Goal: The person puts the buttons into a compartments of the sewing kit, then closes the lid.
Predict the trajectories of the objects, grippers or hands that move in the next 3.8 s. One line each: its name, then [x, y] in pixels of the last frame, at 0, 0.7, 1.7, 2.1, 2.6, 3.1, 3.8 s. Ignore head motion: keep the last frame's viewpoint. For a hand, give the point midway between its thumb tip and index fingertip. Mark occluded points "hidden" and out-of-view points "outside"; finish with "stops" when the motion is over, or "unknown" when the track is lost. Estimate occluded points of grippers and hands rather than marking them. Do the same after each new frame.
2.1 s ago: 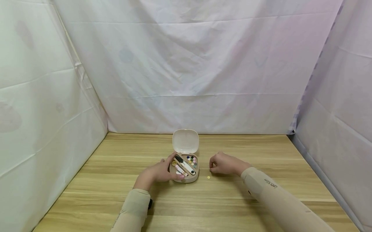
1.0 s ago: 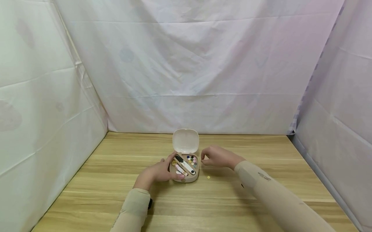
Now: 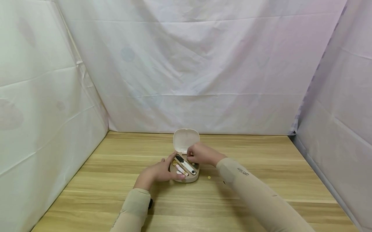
right hand: [189, 161] [187, 159] [200, 168] [209, 177] [210, 180] [210, 181] [210, 176]

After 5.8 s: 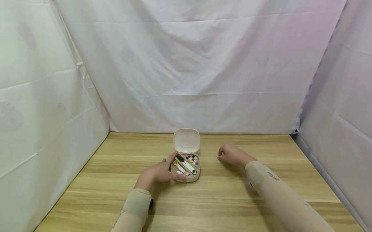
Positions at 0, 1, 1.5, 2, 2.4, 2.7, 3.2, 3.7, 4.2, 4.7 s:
small yellow button: [219, 158] [217, 157] [217, 156] [204, 155] [196, 154] hidden hidden hidden hidden hidden
right hand: [219, 159] [220, 160] [218, 157] [206, 155] [197, 157] [192, 156] [187, 156] [185, 157] [187, 156] [191, 161]

